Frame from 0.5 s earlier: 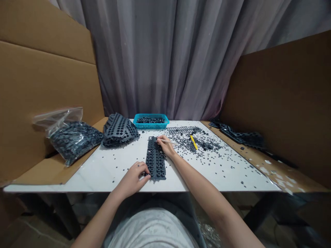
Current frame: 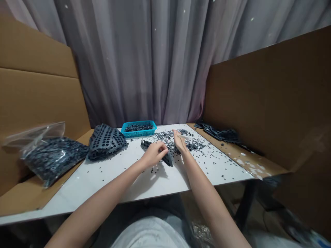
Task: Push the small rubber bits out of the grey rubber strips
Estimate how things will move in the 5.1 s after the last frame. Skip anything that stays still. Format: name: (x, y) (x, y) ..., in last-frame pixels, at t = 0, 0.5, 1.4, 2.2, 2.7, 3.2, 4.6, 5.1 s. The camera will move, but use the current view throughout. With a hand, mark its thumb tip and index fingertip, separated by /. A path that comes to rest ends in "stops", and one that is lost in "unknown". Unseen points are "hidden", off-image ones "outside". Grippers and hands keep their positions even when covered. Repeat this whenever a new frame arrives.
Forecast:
thin white stick tool: (169, 143) (189, 138) hidden (195, 136) (214, 126) hidden (217, 139) (210, 136)
grey perforated rubber strip: (159, 152) (178, 144) (185, 138) (178, 134) (179, 134) (170, 131) hidden hidden
left hand: (167, 149)/(167, 152) (181, 138)/(178, 129) (171, 128)/(171, 128) (166, 132)/(166, 132) (159, 134)/(158, 133) (153, 134)/(154, 132) unknown
right hand: (174, 131)/(171, 131) (189, 131)/(192, 131) unknown

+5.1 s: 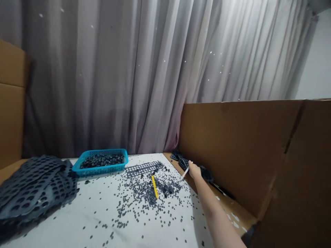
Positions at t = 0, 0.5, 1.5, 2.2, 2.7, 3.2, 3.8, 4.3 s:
thin white stick tool: (185, 173) (161, 137) hidden (123, 205) (170, 161) (171, 141) (124, 241) (141, 245)
grey perforated rubber strip: (199, 171) (166, 152) (155, 183) (128, 183) (122, 189) (127, 188) stops
grey studded rubber strip: hidden hidden (177, 155) (177, 155) (177, 155) (172, 148) (114, 193) (116, 226)
right hand: (192, 167)/(189, 164) (164, 137)/(166, 133) (150, 169)/(157, 166) (123, 185)/(120, 185) (172, 159)/(173, 157) (175, 140)/(175, 138) (110, 232)/(128, 215) outside

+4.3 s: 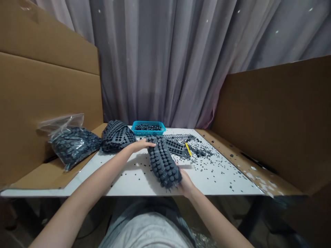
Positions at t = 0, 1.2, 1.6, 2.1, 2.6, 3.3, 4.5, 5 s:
thin white stick tool: (185, 167) (185, 182) (186, 181) (186, 189) (188, 179) (181, 178) (178, 168) (178, 168)
grey studded rubber strip: (163, 163) (153, 163) stops
left hand: (157, 145)/(157, 142) (163, 201)/(170, 191) (163, 202)/(170, 191) stops
right hand: (172, 164)/(170, 166) (169, 183)/(167, 184) (169, 182)/(167, 183) (169, 182)/(165, 183) (170, 176)/(168, 176) (168, 172)/(166, 172) (166, 170)/(164, 171) (165, 170)/(163, 170)

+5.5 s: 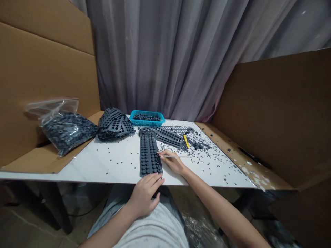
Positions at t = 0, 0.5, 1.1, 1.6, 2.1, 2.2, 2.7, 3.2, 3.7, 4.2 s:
thin white stick tool: (174, 156) (171, 155) (166, 154) (166, 149) (164, 151) (166, 150) (174, 145) (172, 146) (165, 148) (164, 145)
right hand: (162, 157)/(159, 156) (162, 152)/(160, 152) (160, 154)/(158, 155) (161, 149)/(159, 150) (159, 150)/(157, 150) (159, 149)/(157, 149) (163, 144)/(162, 146) (158, 148)/(158, 148) (158, 149)/(157, 149) (160, 145)/(159, 146)

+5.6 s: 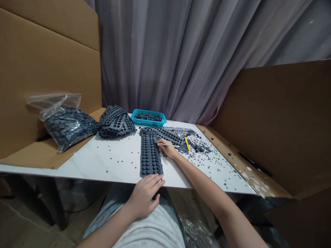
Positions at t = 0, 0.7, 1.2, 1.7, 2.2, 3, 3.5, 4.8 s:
thin white stick tool: (169, 145) (169, 140) (162, 138) (167, 141) (167, 141) (166, 141) (170, 136) (164, 139)
right hand: (158, 144)/(157, 144) (157, 142)/(157, 143) (158, 138)/(157, 139) (157, 140)/(156, 141) (157, 141)/(156, 142) (157, 139)/(157, 140) (158, 136)/(158, 138) (159, 135)/(158, 138)

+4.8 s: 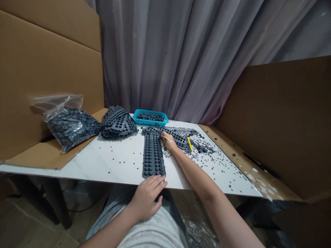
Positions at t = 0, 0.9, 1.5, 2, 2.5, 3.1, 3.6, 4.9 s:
thin white stick tool: (166, 139) (170, 141) (165, 138) (164, 139) (167, 139) (168, 135) (169, 131) hidden
right hand: (161, 136)/(161, 138) (160, 141)/(159, 141) (161, 137)/(160, 137) (160, 138)/(158, 138) (160, 137)/(159, 139) (164, 132)/(162, 134) (165, 130)/(164, 131) (166, 130)/(167, 131)

